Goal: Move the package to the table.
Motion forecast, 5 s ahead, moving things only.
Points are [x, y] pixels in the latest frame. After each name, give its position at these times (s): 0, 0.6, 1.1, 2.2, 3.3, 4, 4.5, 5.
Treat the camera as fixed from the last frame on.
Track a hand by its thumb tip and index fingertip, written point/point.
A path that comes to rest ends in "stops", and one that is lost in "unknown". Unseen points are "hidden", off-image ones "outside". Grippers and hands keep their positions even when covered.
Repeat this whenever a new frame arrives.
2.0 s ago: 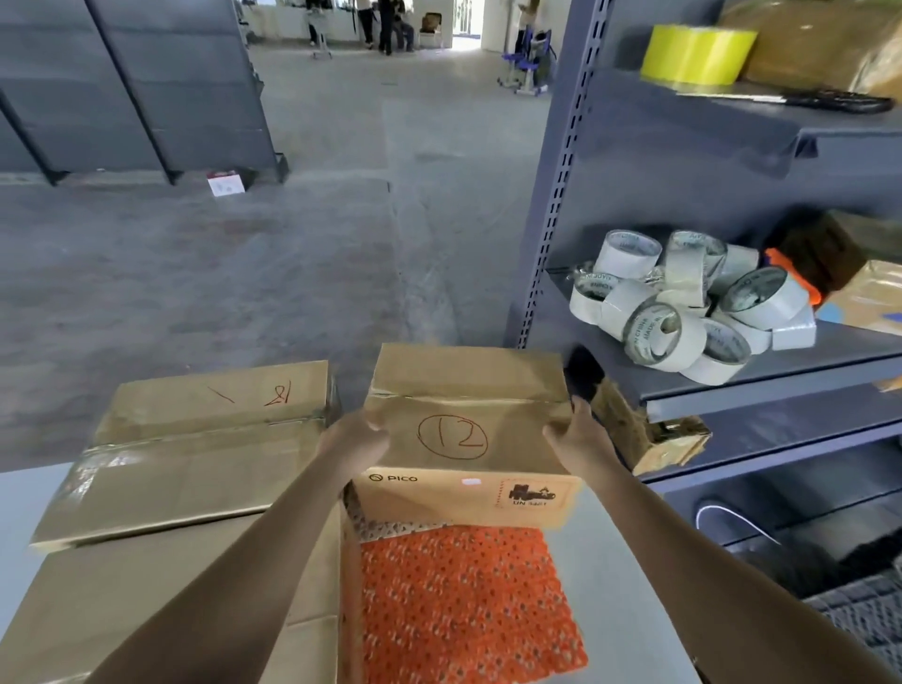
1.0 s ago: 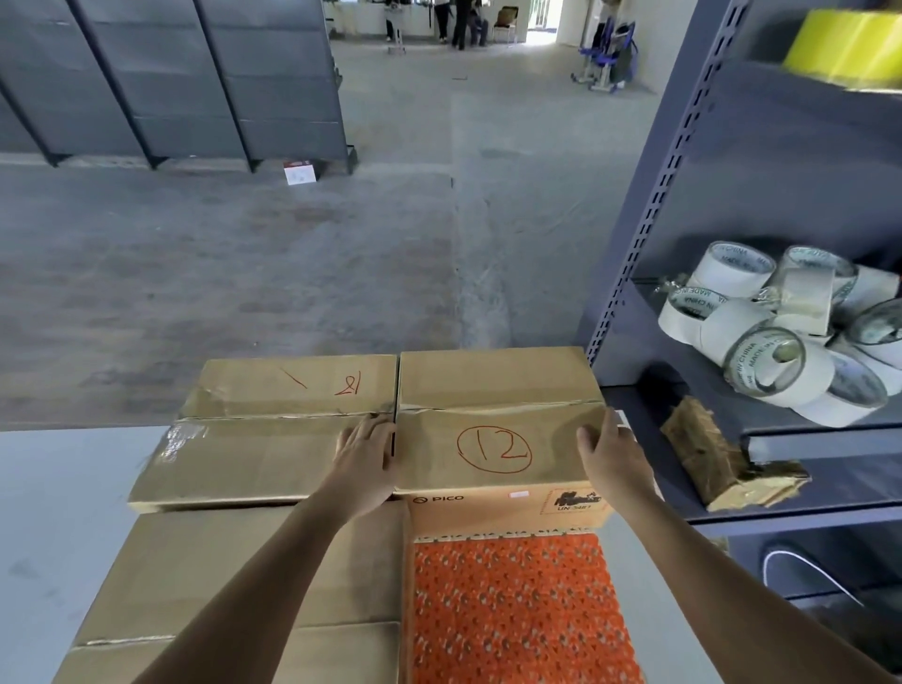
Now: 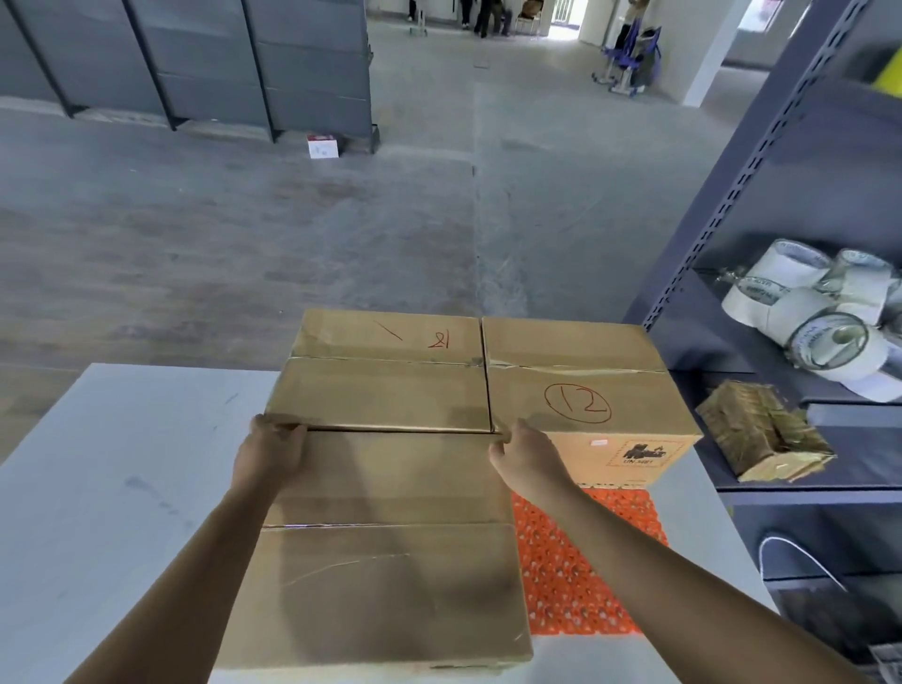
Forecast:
left hand: [296, 430]/[268, 432] [276, 428]/[252, 412] [268, 608]/[249, 559] unknown
right hand: [496, 441]/[506, 442] [467, 475]/[481, 433] [470, 554]/[478, 526] unknown

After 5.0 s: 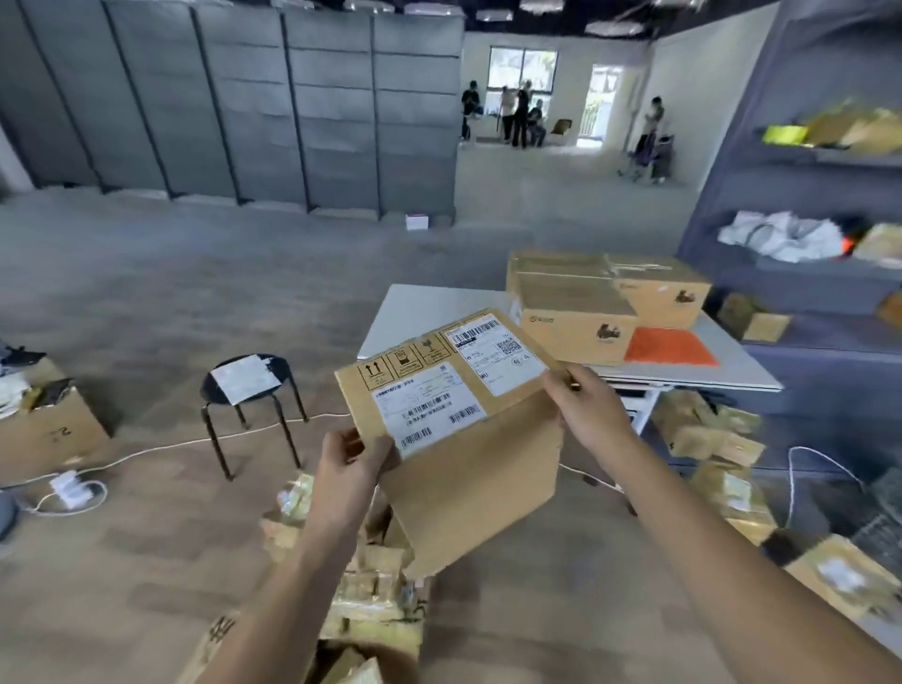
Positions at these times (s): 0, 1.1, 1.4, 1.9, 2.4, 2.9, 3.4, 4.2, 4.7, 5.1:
PICO cardboard box with two white shipping labels: [454, 430] [725, 324] [727, 321] [704, 314] [708, 331] [733, 331] [728, 350] [658, 349] stops
left hand: [391, 439]/[374, 432] [696, 317]/[677, 302] [727, 289]/[713, 274] [735, 279]/[728, 260] [753, 272]/[753, 261] [753, 264]/[757, 267] [686, 312]/[686, 325] [655, 310]/[639, 304] [644, 328]/[640, 302] [648, 320]/[639, 302]
right hand: [544, 372]/[538, 370] [835, 272]/[824, 267] [820, 272]/[817, 267] [789, 272]/[791, 271] [772, 264]/[768, 272] [781, 248]/[781, 261] [805, 262]/[804, 271] [754, 319]/[743, 311] [744, 321]/[741, 301] [730, 322]/[725, 311]

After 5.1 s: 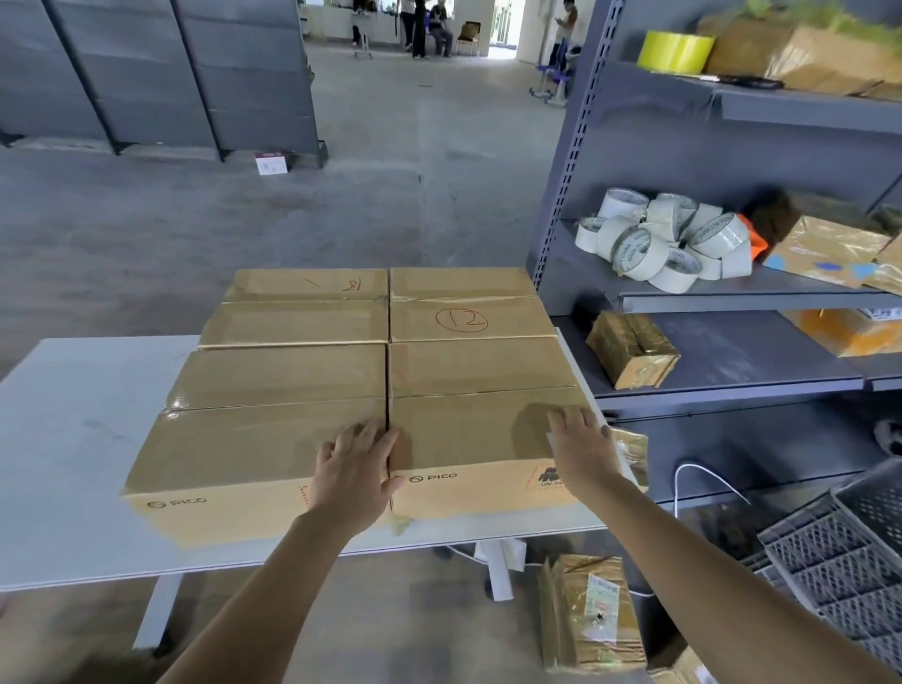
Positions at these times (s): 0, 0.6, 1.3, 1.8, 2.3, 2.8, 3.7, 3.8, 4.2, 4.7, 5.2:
PICO cardboard box with two white shipping labels: [486, 420] [498, 404] stops
left hand: [403, 471]/[395, 423] [301, 520]/[306, 478] outside unknown
right hand: [561, 446]/[557, 416] [449, 506]/[423, 471] outside unknown

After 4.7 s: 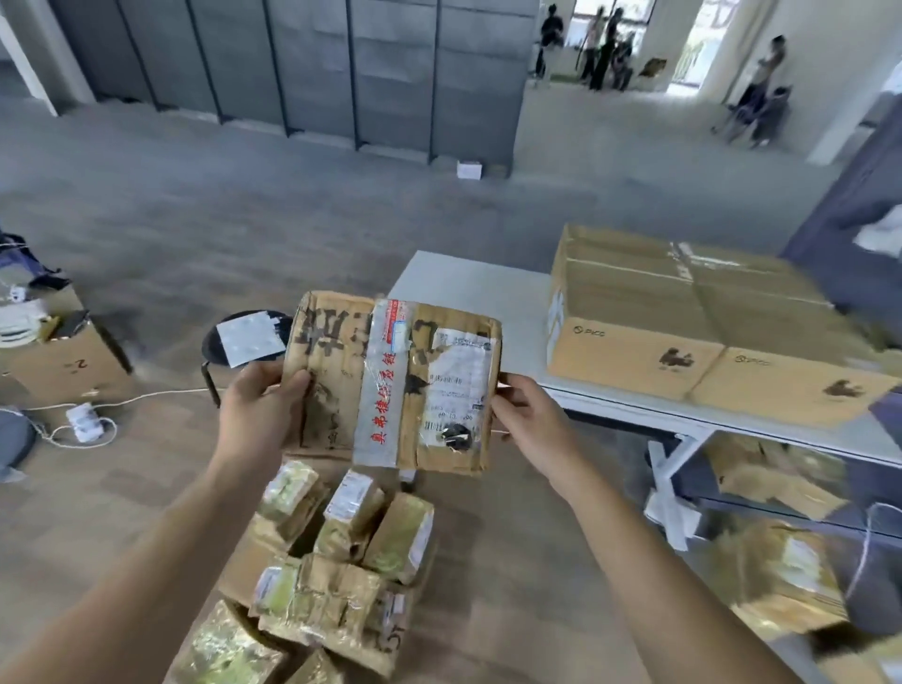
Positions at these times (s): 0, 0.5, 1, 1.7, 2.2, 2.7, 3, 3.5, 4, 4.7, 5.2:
cardboard box with red-lettered white tape: [392, 384] [528, 263] [598, 188] [649, 221] [630, 236] [635, 213] [624, 212] [625, 213] [624, 217] [616, 216] [616, 216]
left hand: [303, 374]/[299, 375] [465, 246]/[461, 246] [549, 177]/[543, 177] [667, 216]/[667, 226] [595, 176]/[588, 170] [606, 187]/[608, 192] [596, 185]/[603, 188] [590, 193]/[605, 190] [581, 217]/[585, 223] [606, 261]/[598, 249] [511, 345]/[502, 329]
right hand: [489, 395]/[488, 382] [598, 304]/[604, 280] [673, 190]/[668, 194] [680, 198]/[680, 215] [696, 200]/[699, 215] [678, 196]/[686, 184] [669, 207]/[677, 194] [671, 206]/[681, 191] [670, 231]/[680, 216] [664, 265]/[659, 253] [568, 344]/[554, 329]

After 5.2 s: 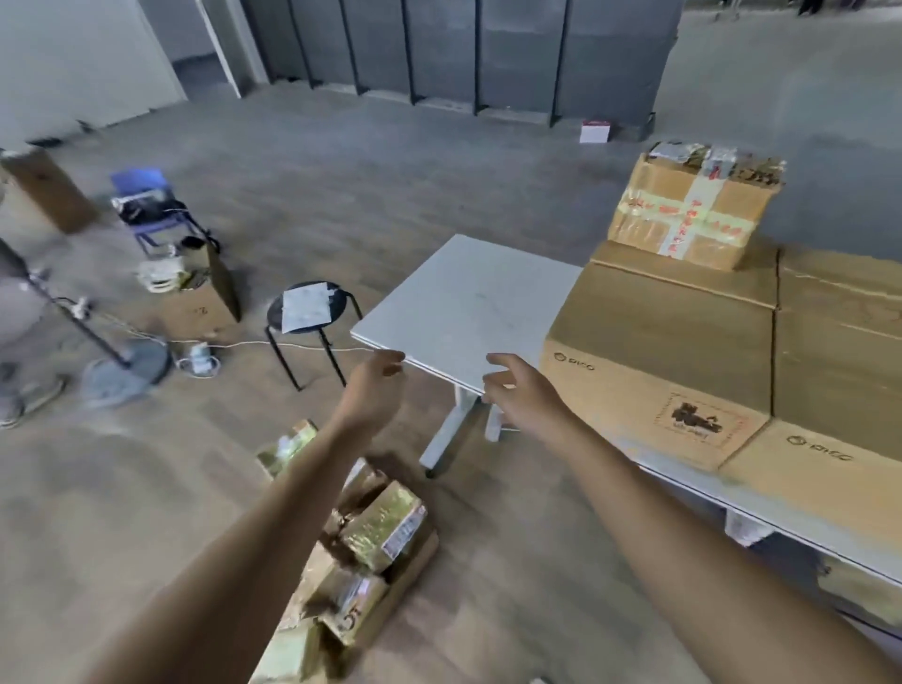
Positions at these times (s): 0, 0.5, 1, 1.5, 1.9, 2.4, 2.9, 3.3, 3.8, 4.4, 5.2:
crumpled tape-wrapped cardboard package: [313, 585] [313, 585] [313, 585] [308, 579] [302, 553] [347, 370] [570, 332] [740, 342] outside [862, 228] [827, 221]
left hand: [396, 378]/[401, 355] [126, 564]/[145, 543] [158, 576]/[173, 559] [252, 564]/[255, 536] [245, 536]/[245, 532] [253, 441]/[264, 403] [509, 281]/[522, 247] [689, 239]/[690, 260] [888, 218]/outside [770, 184]/[790, 158] [787, 198]/[794, 170]
right hand: [488, 383]/[482, 360] [264, 536]/[270, 509] [270, 548]/[276, 529] [320, 569]/[343, 549] [314, 526]/[321, 513] [352, 419]/[340, 397] [678, 303]/[685, 279] outside/[887, 287] outside outside [892, 212]/[900, 199]

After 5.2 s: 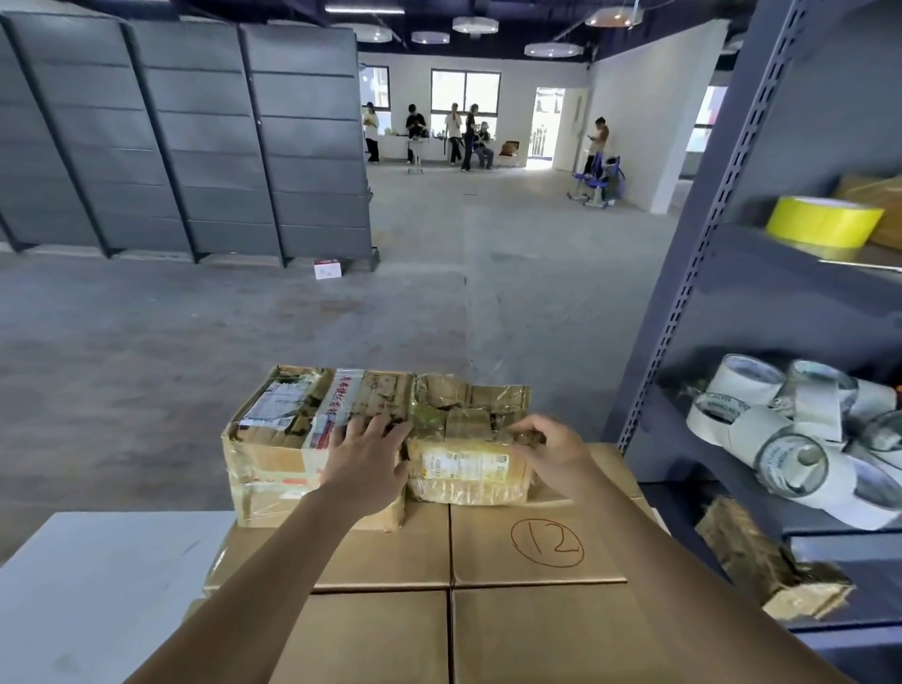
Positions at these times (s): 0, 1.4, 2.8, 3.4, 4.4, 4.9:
left hand: [409, 453]/[409, 412] [421, 416]/[421, 402] [418, 432]/[419, 413] [427, 449]/[413, 413] stops
right hand: [507, 445]/[507, 433] [510, 415]/[528, 409] [517, 458]/[527, 441] [541, 458]/[531, 442] [518, 445]/[509, 437] [542, 416]/[535, 408]

